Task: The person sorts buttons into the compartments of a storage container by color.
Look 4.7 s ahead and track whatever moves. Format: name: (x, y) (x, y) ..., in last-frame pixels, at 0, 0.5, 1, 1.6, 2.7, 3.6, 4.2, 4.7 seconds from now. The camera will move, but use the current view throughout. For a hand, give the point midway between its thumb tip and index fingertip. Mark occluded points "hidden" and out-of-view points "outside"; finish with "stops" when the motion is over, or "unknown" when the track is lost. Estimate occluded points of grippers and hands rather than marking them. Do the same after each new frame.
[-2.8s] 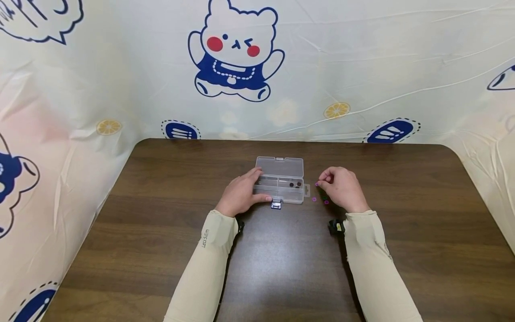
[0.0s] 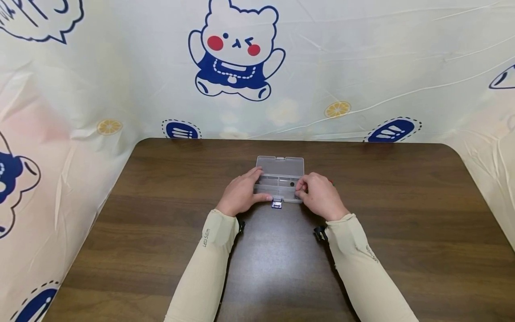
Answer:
right hand: (290, 194) (292, 194) (293, 193) (295, 189) (307, 185) (315, 182) stops

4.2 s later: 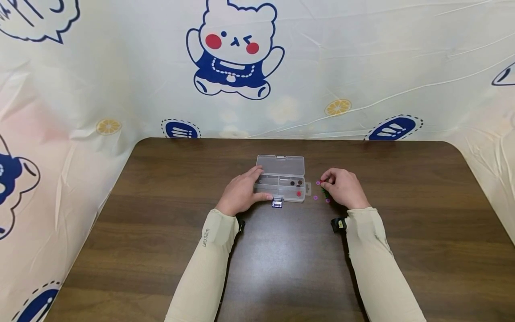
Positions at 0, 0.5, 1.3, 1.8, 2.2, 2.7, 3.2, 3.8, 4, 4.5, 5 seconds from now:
right hand: (315, 183) (316, 184) (316, 184) (315, 183) (314, 183) (311, 182) (308, 182) (307, 184) (305, 184) (302, 185) (299, 188)

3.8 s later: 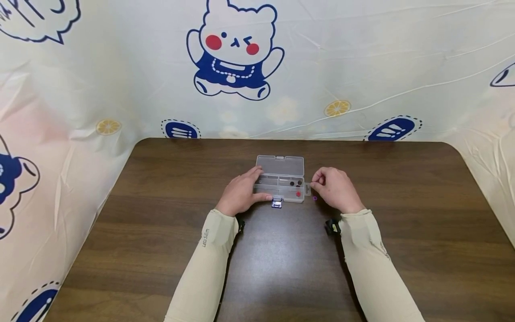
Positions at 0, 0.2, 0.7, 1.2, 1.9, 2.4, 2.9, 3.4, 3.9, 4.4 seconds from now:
right hand: (306, 184) (305, 184) (302, 185) (298, 188) (293, 192) (291, 195) (291, 195) (291, 195) (294, 191) (300, 187)

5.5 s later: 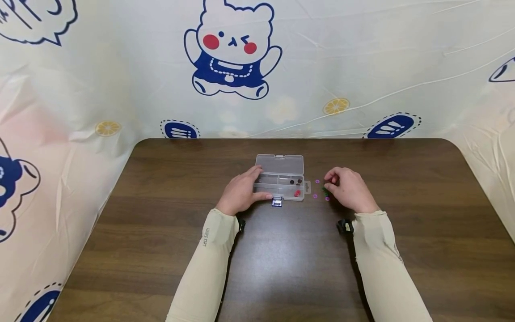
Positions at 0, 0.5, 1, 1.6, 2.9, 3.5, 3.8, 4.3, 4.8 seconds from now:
right hand: (319, 183) (324, 180) (325, 178) (324, 180) (324, 179) (321, 178) (319, 179) (314, 180) (309, 182)

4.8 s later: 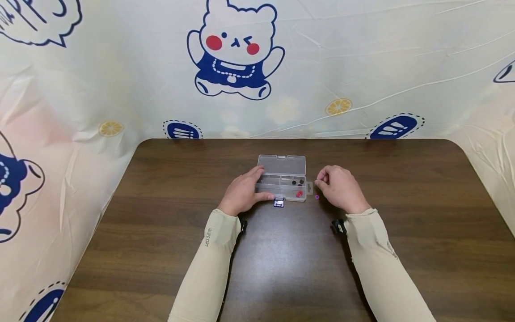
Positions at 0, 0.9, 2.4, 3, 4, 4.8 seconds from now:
right hand: (311, 182) (305, 184) (290, 192) (287, 194) (288, 193) (297, 186)

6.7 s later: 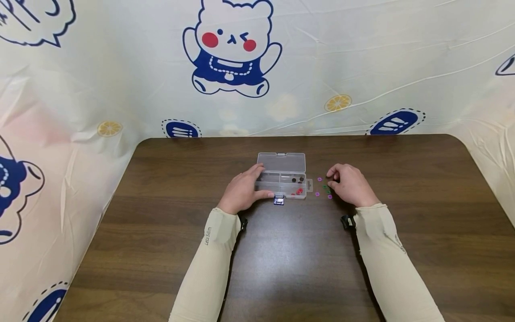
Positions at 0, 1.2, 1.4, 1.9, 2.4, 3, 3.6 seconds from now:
green button: (335, 180) (335, 180) (334, 180) (334, 181) (332, 181) (327, 179) (323, 179)

